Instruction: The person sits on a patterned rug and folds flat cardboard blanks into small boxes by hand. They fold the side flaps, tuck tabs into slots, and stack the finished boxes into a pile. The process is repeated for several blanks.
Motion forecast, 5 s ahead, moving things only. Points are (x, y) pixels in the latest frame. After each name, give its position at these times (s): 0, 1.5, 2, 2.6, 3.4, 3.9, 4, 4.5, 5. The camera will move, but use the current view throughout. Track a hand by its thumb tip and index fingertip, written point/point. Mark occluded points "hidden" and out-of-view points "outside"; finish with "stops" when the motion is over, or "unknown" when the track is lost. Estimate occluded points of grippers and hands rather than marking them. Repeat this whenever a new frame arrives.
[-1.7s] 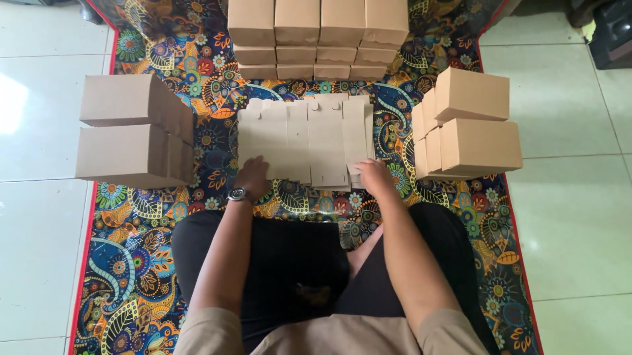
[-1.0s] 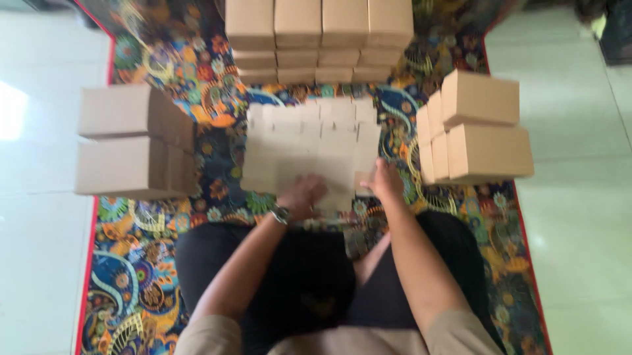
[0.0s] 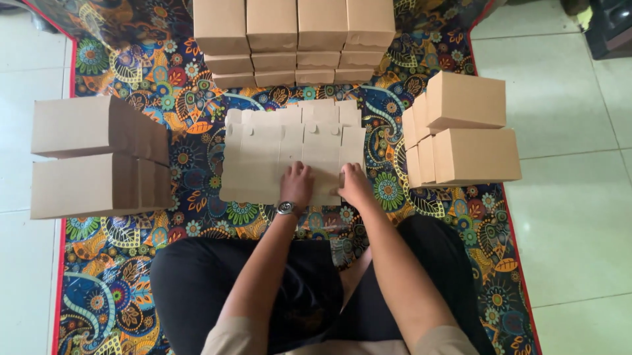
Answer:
left hand: (311, 185)/(306, 167) (298, 193)/(294, 185) (297, 189)/(293, 186) (299, 193)/(293, 182) (279, 197)/(271, 195) (279, 191)/(267, 190) (278, 194)/(268, 198) (247, 202)/(246, 184) (246, 189)/(245, 177)
right hand: (345, 190)/(348, 179) (331, 193)/(350, 175) (331, 194)/(350, 173) (330, 195)/(350, 175) (335, 193)/(350, 172) stops

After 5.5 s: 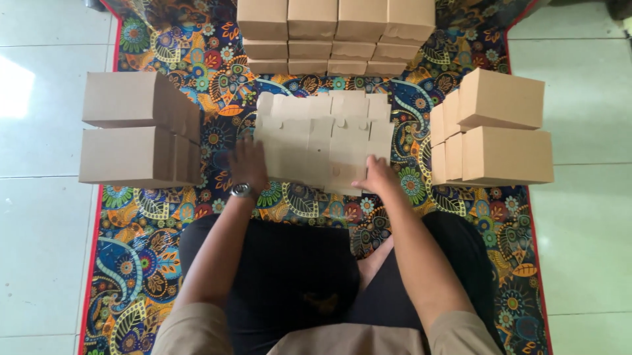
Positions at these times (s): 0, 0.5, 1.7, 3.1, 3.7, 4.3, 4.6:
flat brown cardboard box blank with scalloped flaps: (321, 152) (319, 156) (325, 139) (337, 147) (336, 152) (332, 149) (330, 157)
left hand: (267, 172)/(258, 140) (284, 169)/(270, 146) (325, 193)/(306, 169) (320, 195)/(313, 172) (328, 187)/(315, 185) (322, 179)/(312, 154) (328, 185)/(318, 162)
right hand: (352, 184)/(368, 167) (377, 156)/(393, 131) (357, 185)/(355, 184) (330, 195)/(339, 176) (349, 165)/(364, 160) (341, 162)/(369, 141) (337, 187)/(340, 160)

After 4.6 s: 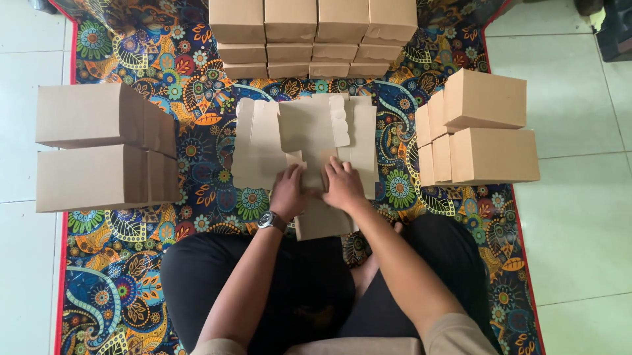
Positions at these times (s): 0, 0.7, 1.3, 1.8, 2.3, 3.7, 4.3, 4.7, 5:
flat brown cardboard box blank with scalloped flaps: (315, 164) (327, 183) (327, 187) (326, 187) (326, 187) (341, 174) (331, 164) (331, 165) (340, 162)
left hand: (315, 193)/(303, 169) (304, 173)/(275, 154) (313, 177)/(298, 159) (312, 179)/(297, 159) (311, 181)/(298, 160) (301, 174)/(298, 167) (297, 203)/(292, 202) (292, 204)/(294, 200) (308, 211)/(306, 211)
right hand: (324, 196)/(326, 166) (331, 161)/(359, 137) (318, 152)/(326, 152) (318, 139)/(338, 118) (318, 138)/(314, 116) (367, 170)/(372, 146) (317, 245)/(314, 235) (317, 230)/(319, 230) (320, 215)/(321, 213)

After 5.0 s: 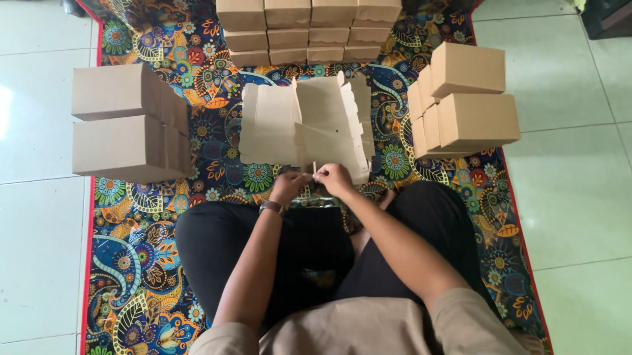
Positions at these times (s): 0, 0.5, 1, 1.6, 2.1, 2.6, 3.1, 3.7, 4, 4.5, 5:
flat brown cardboard box blank with scalloped flaps: (332, 130) (331, 130) (332, 129) (333, 130) (334, 131) (318, 133) (317, 132) (306, 132) (306, 131) stops
left hand: (305, 176)/(304, 179) (306, 172)/(308, 177) (307, 172)/(309, 181) (317, 173)/(309, 185) (316, 172)/(308, 163) (309, 169)/(303, 165) (331, 186)/(326, 188) (319, 173)/(319, 173) (316, 171)/(317, 170) stops
right hand: (316, 178)/(317, 177) (320, 173)/(319, 175) (318, 174)/(319, 176) (322, 179)/(319, 164) (323, 179)/(316, 167) (336, 162)/(350, 157) (351, 167)/(356, 171) (331, 175)/(334, 177) (327, 170)/(331, 173) stops

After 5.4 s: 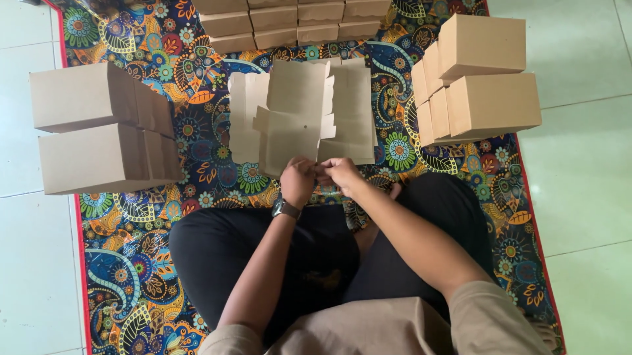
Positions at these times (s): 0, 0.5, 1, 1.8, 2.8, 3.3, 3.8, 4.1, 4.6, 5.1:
flat brown cardboard box blank with scalloped flaps: (298, 124) (294, 131) (310, 116) (328, 120) (343, 145) (344, 148) (346, 154) (344, 158) (344, 153) (337, 151)
left hand: (312, 170)/(315, 165) (282, 160)/(260, 154) (290, 168)/(285, 152) (304, 167)/(305, 165) (297, 160)/(297, 168) (298, 162)/(296, 168) (299, 162)/(297, 168) (298, 161)/(296, 165) (311, 165)/(298, 162) (309, 168)/(307, 162)
right hand: (320, 169)/(319, 167) (332, 168)/(337, 166) (277, 129)/(296, 137) (307, 149)/(308, 149) (308, 158)/(310, 156) (307, 160)/(310, 157) (308, 164)/(318, 148) (314, 168)/(314, 155) (319, 166)/(322, 161) (306, 167)/(303, 162)

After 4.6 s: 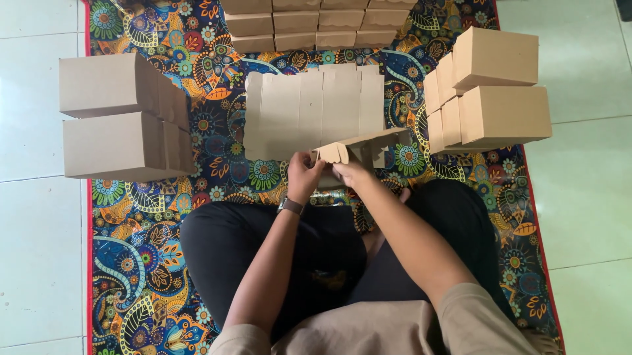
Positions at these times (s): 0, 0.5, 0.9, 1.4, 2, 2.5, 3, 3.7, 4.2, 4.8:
flat brown cardboard box blank with scalloped flaps: (355, 154) (350, 151) (311, 143) (286, 144) (276, 167) (279, 164) (283, 169) (282, 169) (282, 168) (279, 164)
left hand: (324, 163)/(311, 159) (322, 166)/(321, 160) (286, 158)/(289, 161) (322, 150)/(307, 160) (285, 140)/(272, 136) (308, 152)/(309, 153) (315, 165)/(314, 159) (302, 160)/(308, 149) (307, 165)/(313, 151) (312, 159)/(313, 155)
right hand: (329, 166)/(332, 161) (318, 165)/(315, 160) (337, 150)/(350, 148) (338, 147)/(337, 156) (318, 151)/(313, 148) (321, 147)/(321, 152) (324, 148)/(327, 152) (324, 146)/(327, 152) (325, 147)/(329, 154) (323, 153)/(323, 154)

